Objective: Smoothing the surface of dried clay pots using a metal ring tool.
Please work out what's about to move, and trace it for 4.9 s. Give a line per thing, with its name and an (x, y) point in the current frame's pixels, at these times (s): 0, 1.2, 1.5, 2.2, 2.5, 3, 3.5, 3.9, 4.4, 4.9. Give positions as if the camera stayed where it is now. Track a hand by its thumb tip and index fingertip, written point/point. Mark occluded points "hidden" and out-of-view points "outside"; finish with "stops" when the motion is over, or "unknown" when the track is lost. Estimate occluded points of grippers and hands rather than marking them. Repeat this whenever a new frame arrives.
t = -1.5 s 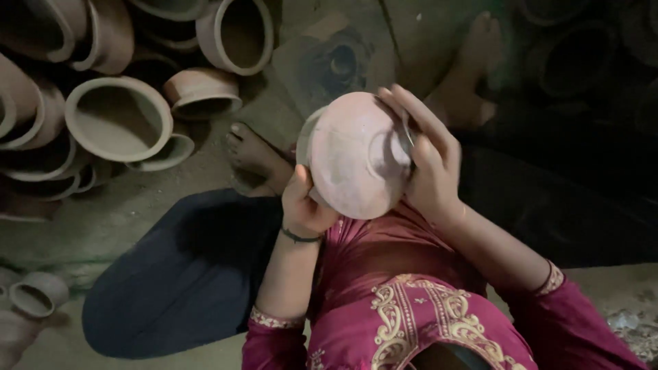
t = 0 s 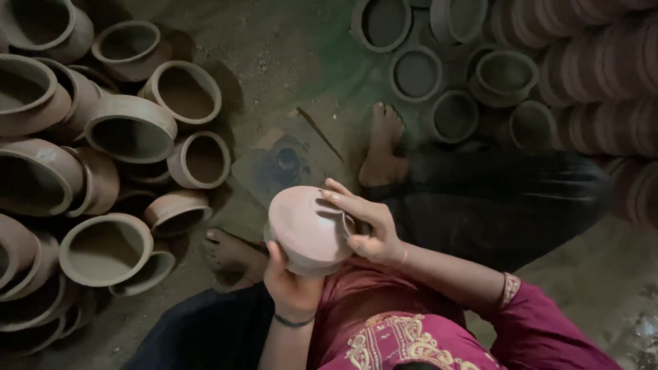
shallow clay pot: (306, 230) (321, 226) (333, 230) (324, 219) (305, 222) (298, 224) (297, 224) (294, 216) (308, 215) (312, 213)
metal ring tool: (351, 225) (346, 212) (349, 212) (355, 213) (314, 250) (321, 240) (316, 237) (329, 243) (327, 248) (345, 250)
left hand: (275, 244)/(299, 214) (317, 229)/(317, 244) (307, 236)/(308, 261) (294, 228)/(302, 244) (283, 236)/(302, 254) (284, 232)/(306, 238) (284, 231)/(308, 236) (268, 226)/(290, 228) (262, 221)/(291, 239) (251, 212)/(277, 215)
right hand: (353, 239)/(332, 194) (337, 239)/(333, 184) (355, 175)/(337, 169) (344, 220)/(349, 169) (301, 253)/(300, 217) (309, 243)/(300, 216) (303, 241)/(294, 212) (322, 248)/(307, 219) (312, 256)/(308, 219) (330, 247)/(328, 227)

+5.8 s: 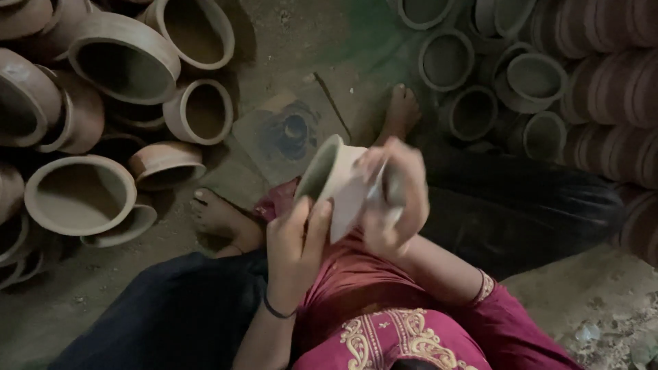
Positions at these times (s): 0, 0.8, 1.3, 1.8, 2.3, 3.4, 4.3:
shallow clay pot: (337, 187) (311, 195) (312, 194) (313, 192) (311, 194) (307, 194) (318, 188)
metal ring tool: (387, 188) (322, 223) (323, 221) (327, 219) (325, 219) (334, 226) (334, 152)
left hand: (325, 203)/(315, 223) (287, 208)/(302, 230) (289, 206)/(306, 229) (289, 205)/(306, 226) (287, 206)/(306, 220) (253, 191)/(279, 221) (304, 242)/(316, 218)
right hand: (385, 210)/(389, 150) (309, 220)/(310, 190) (305, 218)/(313, 188) (307, 223)/(314, 186) (313, 228)/(311, 187) (317, 225)/(320, 194) (334, 164)/(332, 131)

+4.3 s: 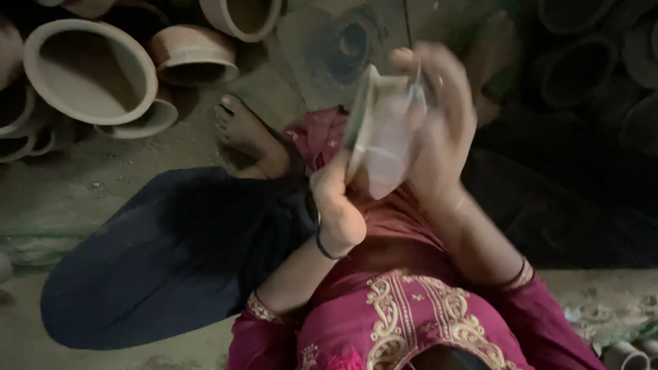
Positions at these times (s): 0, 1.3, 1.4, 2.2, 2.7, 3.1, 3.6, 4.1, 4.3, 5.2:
shallow clay pot: (380, 132) (383, 145) (375, 144) (373, 122) (398, 139) (415, 149) (406, 150) (399, 153) (388, 154) (351, 64)
metal ring tool: (416, 90) (444, 159) (420, 176) (426, 187) (420, 199) (458, 96) (429, 202) (430, 95) (418, 129) (383, 40)
left hand: (350, 192)/(361, 165) (324, 122)/(361, 111) (325, 126)/(360, 124) (374, 156)/(353, 117) (368, 193)/(375, 161) (398, 194)/(380, 191) (374, 149)/(396, 160) (409, 199)/(405, 195) (386, 150)/(395, 153) (368, 96)/(368, 87)
right hand: (413, 106)/(422, 60) (450, 181)/(446, 106) (407, 198)/(406, 124) (392, 206)/(428, 150) (381, 250)/(401, 171) (487, 87)/(431, 87) (399, 228)/(407, 156) (446, 76)/(407, 84) (415, 126)/(410, 94) (404, 29)/(386, 10)

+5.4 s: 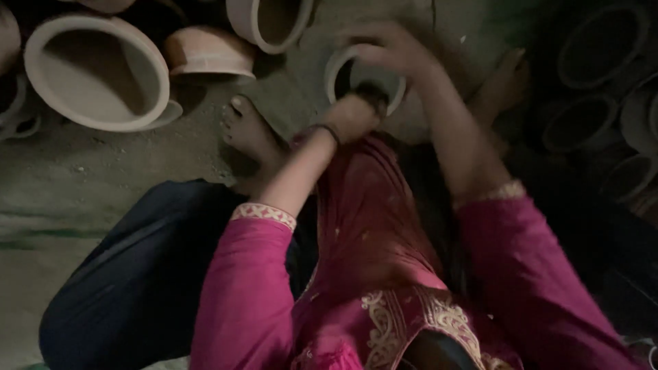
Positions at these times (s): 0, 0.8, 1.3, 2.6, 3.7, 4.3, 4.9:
shallow clay pot: (365, 82) (353, 71) (346, 78) (298, 46) outside (274, 20) (274, 20)
metal ring tool: (398, 60) (420, 77) (394, 62) (476, 65) hidden hidden (444, 168)
left hand: (363, 118)/(374, 106) (342, 98)/(344, 89) (389, 91)/(380, 54) (317, 73)/(312, 67) (253, 32)/outside (343, 86)/(337, 56) (345, 115)/(351, 137)
right hand: (348, 51)/(340, 34) (428, 67)/(422, 49) (395, 63)/(379, 33) (471, 70)/(465, 76) unknown

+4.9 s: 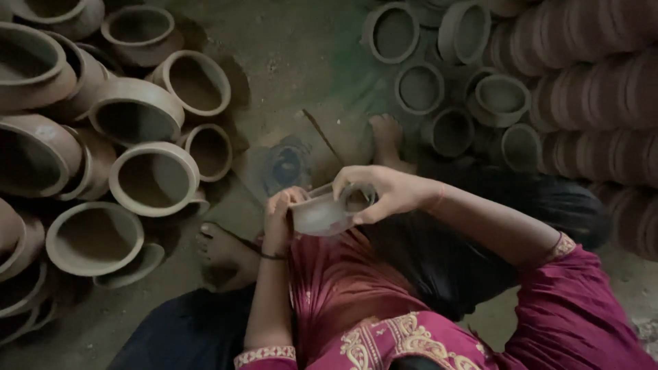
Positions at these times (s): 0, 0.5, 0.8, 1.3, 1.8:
metal ring tool: (357, 198) (367, 182) (377, 161) (357, 172) (361, 154)
clay pot with reddish patch: (324, 211) (299, 177) (344, 199) (347, 213) (336, 204)
left hand: (287, 196)/(303, 210) (274, 178)/(296, 160) (299, 193)/(312, 200) (305, 206)/(323, 216) (289, 200)/(315, 196)
right hand: (356, 224)/(337, 201) (380, 182)/(351, 171) (391, 152)/(367, 151) (354, 159)/(344, 169) (375, 132)/(345, 157)

